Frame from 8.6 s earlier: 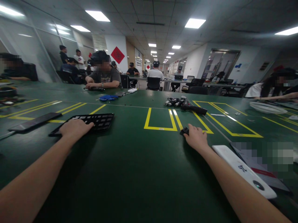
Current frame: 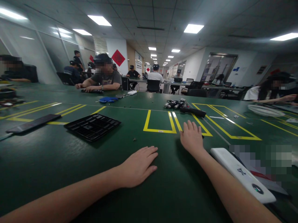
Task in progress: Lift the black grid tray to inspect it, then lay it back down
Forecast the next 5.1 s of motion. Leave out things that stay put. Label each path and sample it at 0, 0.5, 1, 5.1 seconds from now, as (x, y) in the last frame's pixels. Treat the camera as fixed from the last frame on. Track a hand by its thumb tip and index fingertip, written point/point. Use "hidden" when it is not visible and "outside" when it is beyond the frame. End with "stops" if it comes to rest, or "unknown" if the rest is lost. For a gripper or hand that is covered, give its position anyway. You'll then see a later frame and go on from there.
black grid tray: (93, 127) (93, 127) (94, 126) (160, 153)
left hand: (156, 167)/(161, 156) (137, 139)/(135, 140) (89, 117)/(85, 120) (147, 148)/(146, 149)
right hand: (181, 132)/(184, 124) (186, 132)/(189, 133) (186, 132)/(188, 133) unknown

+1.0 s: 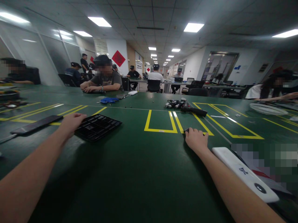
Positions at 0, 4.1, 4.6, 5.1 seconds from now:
black grid tray: (95, 126) (161, 153) (161, 153) (138, 131)
left hand: (90, 118)/(86, 121) (147, 147)/(147, 149) (146, 147)/(145, 142) (133, 134)/(128, 130)

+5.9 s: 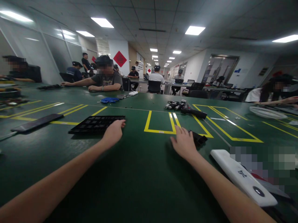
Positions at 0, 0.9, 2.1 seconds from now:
small black plastic bracket: (198, 139) (198, 139) (189, 133)
left hand: (118, 127)/(124, 122) (151, 157)/(154, 148) unknown
right hand: (173, 137)/(175, 126) (160, 147)/(158, 140) (187, 135)/(189, 133)

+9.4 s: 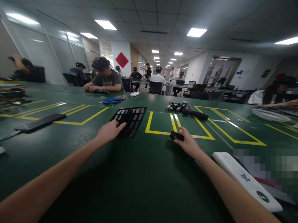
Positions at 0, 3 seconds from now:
black grid tray: (128, 121) (165, 151)
left hand: (125, 125)/(118, 129) (151, 147)/(151, 145)
right hand: (176, 140)/(178, 128) (160, 156)/(156, 143)

